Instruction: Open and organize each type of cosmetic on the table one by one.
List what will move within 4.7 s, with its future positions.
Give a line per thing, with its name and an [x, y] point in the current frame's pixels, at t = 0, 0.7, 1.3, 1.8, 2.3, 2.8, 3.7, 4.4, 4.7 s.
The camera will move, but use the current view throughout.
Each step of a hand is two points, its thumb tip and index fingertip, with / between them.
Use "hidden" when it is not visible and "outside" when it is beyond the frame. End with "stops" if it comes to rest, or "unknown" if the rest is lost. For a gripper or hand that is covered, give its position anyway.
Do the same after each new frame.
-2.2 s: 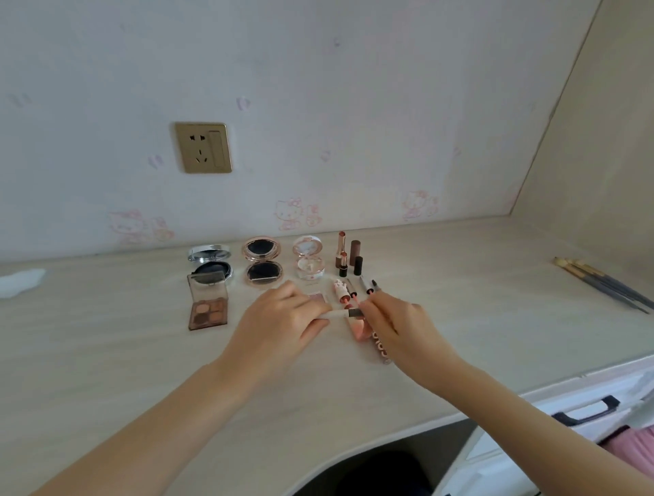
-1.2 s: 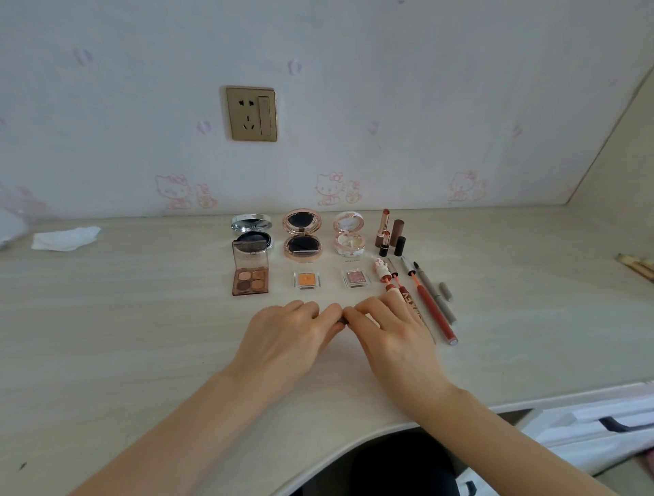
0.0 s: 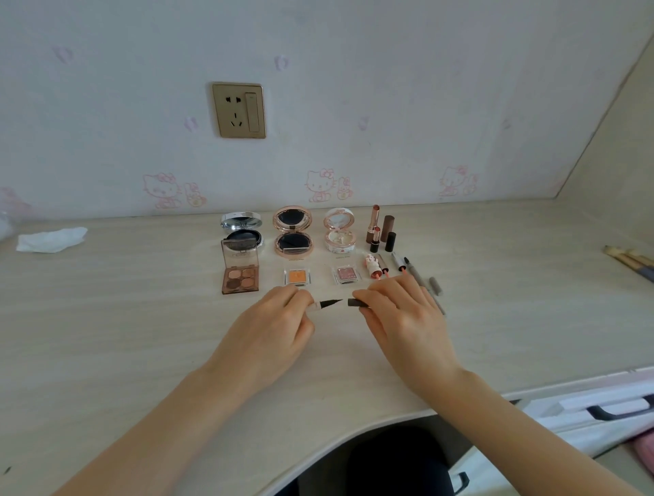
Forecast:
white eyeliner pen: [315, 306] [357, 293] [455, 303] [469, 325] [465, 313] [435, 271] [420, 263] [433, 284] [433, 284]
dark gray eyeliner cap: [357, 303] [407, 288] [481, 284] [492, 303] [485, 310] [456, 288] [444, 285] stops
left hand: [304, 310]/[306, 313] [366, 304]/[376, 297] [484, 343]/[471, 285] [509, 338]/[465, 308] [488, 336]/[468, 325] [460, 317]/[449, 310] [457, 291]/[450, 280] [579, 284]/[586, 278] [632, 276]/[627, 266]
right hand: [367, 302]/[363, 293] [418, 293]/[401, 277] [484, 287]/[481, 281] [488, 313]/[494, 308] [496, 315]/[481, 304] [470, 292]/[456, 283] [464, 292]/[453, 279] [634, 294]/[621, 286] outside

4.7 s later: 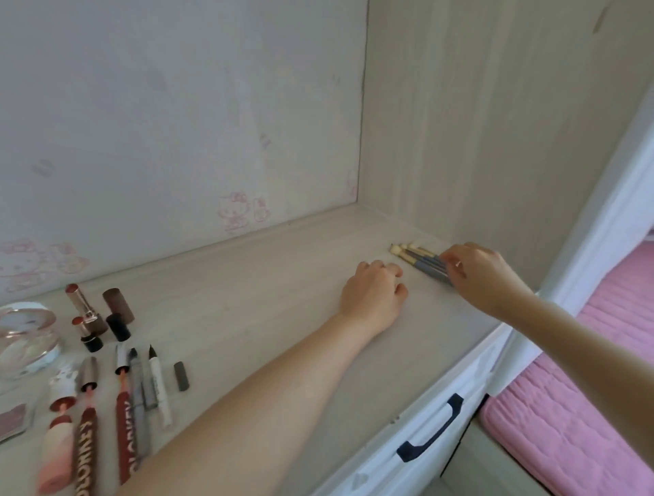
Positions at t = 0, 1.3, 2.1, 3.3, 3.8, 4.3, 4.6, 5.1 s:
small bunch of gray makeup brushes: [420, 264] [393, 251] [392, 254] [327, 263] [256, 278] outside outside outside
larger bunch of gray makeup brushes: [436, 261] [453, 260] [446, 263] [417, 270] [375, 273] [175, 372] outside outside
left hand: [400, 280]/[399, 268] [394, 260]/[379, 254] [396, 268]/[385, 263] [329, 261]/[326, 273] [257, 288]/[265, 292] [7, 403]/[24, 401] outside outside
right hand: [452, 263]/[444, 260] [449, 256]/[455, 253] [432, 266]/[442, 267] [412, 271]/[419, 270] [362, 274]/[357, 282] [147, 372]/[142, 378] outside outside

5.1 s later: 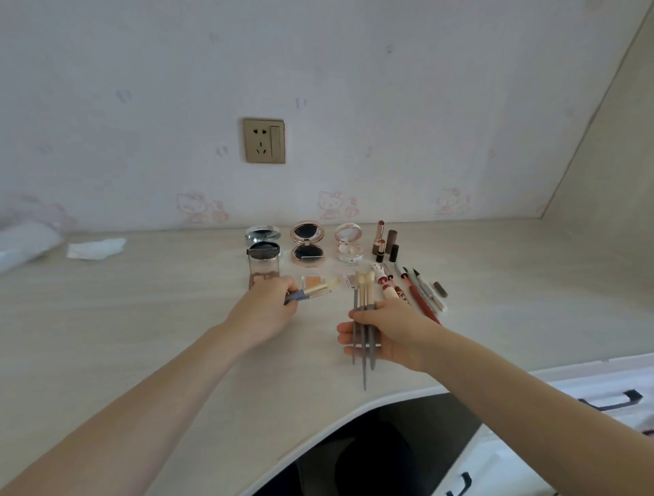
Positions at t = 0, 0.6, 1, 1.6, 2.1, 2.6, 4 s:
small bunch of gray makeup brushes: [294, 296] [313, 305] [313, 309] [319, 307] stops
larger bunch of gray makeup brushes: [365, 321] [360, 336] [335, 328] [334, 324] [327, 326] [321, 321] [317, 321]
left hand: [292, 300]/[296, 301] [312, 306]/[316, 295] [312, 300]/[307, 314] [320, 337]/[322, 300] [313, 337]/[325, 323] [301, 325]/[319, 306] [298, 322]/[313, 296]
right hand: [353, 318]/[346, 320] [349, 333]/[337, 334] [338, 313]/[329, 322] [347, 324]/[341, 326] [365, 328]/[345, 310] [340, 319]/[336, 283] [341, 320]/[338, 287]

